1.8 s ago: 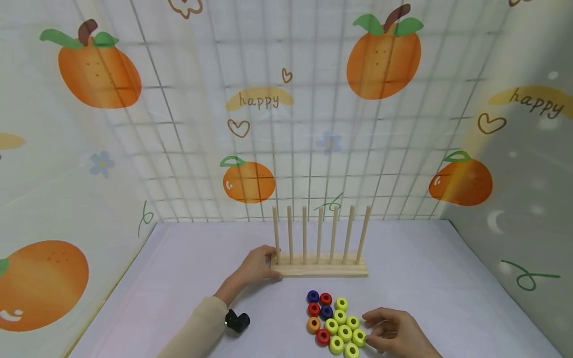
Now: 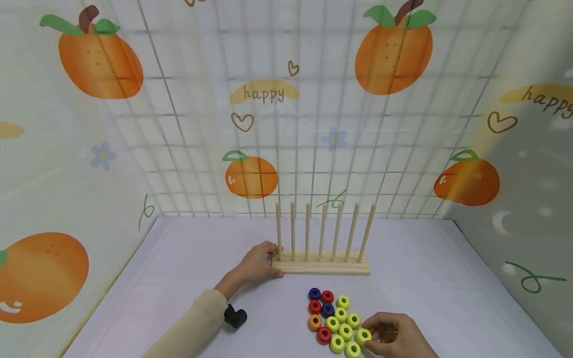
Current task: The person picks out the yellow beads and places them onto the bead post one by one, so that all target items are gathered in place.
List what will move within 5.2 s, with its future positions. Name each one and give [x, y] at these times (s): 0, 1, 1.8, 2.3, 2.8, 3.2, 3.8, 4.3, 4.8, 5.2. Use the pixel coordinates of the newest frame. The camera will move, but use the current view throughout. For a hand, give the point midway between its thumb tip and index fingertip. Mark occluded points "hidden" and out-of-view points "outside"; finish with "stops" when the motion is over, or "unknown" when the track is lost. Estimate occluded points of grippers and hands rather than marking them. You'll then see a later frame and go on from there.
yellow bead: [364, 336] [379, 329] [381, 316] [384, 304] [386, 293] [382, 284] [377, 280] [372, 275] [368, 267] [363, 262]
right hand: [360, 335] [374, 329] [378, 315] [381, 304] [381, 293] [378, 286] [372, 281] [368, 275] [364, 268] [359, 263]

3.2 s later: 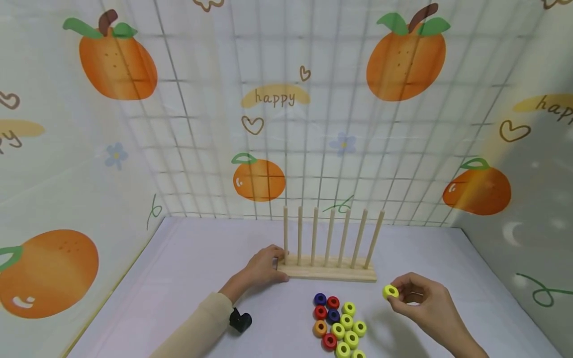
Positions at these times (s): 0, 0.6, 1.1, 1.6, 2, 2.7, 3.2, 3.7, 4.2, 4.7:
yellow bead: [390, 291] [385, 287] [380, 281] [376, 273] [371, 268] [366, 258] [362, 249] [357, 244] [353, 238] [348, 230]
right hand: [386, 293] [380, 287] [376, 281] [372, 274] [367, 268] [361, 259] [358, 250] [352, 245] [349, 240] [344, 232]

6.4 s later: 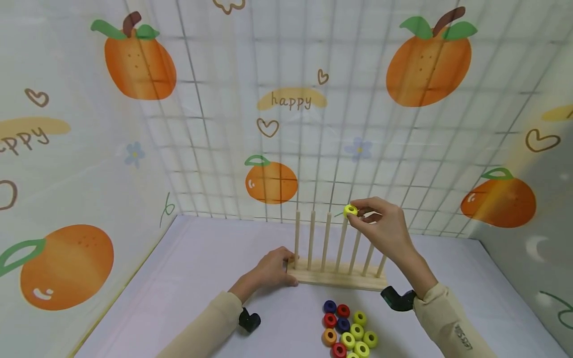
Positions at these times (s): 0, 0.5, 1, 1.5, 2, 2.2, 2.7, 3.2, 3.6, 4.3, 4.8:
yellow bead: [350, 210] [349, 211] [347, 215] [336, 270] stops
right hand: [347, 211] [346, 211] [346, 212] [345, 213] [354, 220] [367, 229] [387, 258] [387, 292] [380, 312] [370, 334] [367, 341]

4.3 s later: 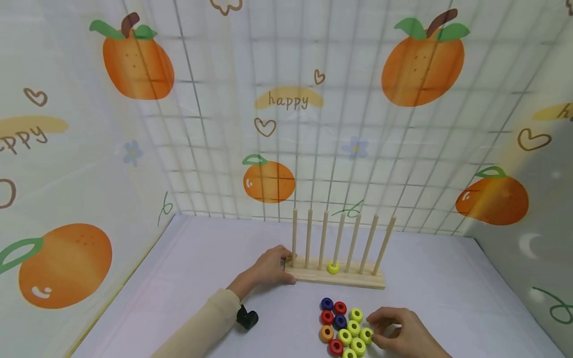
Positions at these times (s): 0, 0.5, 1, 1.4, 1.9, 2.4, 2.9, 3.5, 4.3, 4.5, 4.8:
yellow bead: [366, 335] [366, 336] [366, 335] [368, 334] [378, 326] [387, 315] [390, 302] [395, 288] [396, 277] [395, 272] [394, 268]
right hand: [366, 330] [363, 337] [361, 337] [363, 334] [371, 326] [381, 315] [384, 303] [390, 288] [391, 277] [390, 272] [389, 269]

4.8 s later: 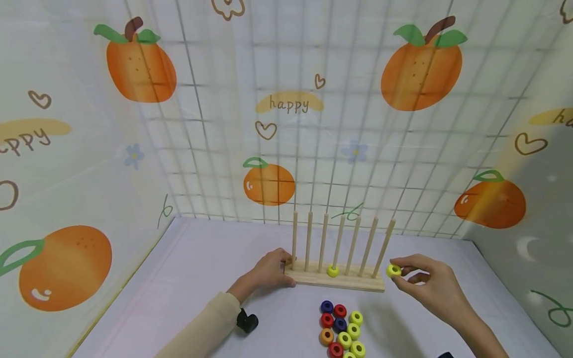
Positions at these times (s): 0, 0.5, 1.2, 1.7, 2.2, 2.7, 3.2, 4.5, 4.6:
yellow bead: [394, 270] [392, 263] [384, 253] [381, 248] [373, 242] [372, 234] [364, 228] [346, 214] [345, 214]
right hand: [389, 271] [388, 264] [380, 255] [376, 248] [367, 243] [368, 235] [360, 229] [341, 215] [340, 216]

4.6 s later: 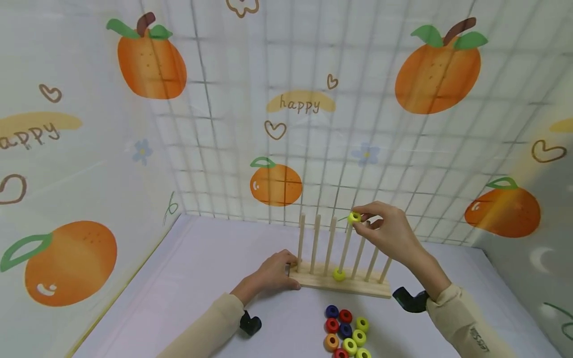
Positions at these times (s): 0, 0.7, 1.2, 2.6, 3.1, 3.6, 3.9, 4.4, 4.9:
yellow bead: [354, 217] [340, 270] stops
right hand: [350, 219] [353, 221] [360, 230] [388, 292] [381, 308] [372, 315] [366, 319] [359, 323] [359, 325]

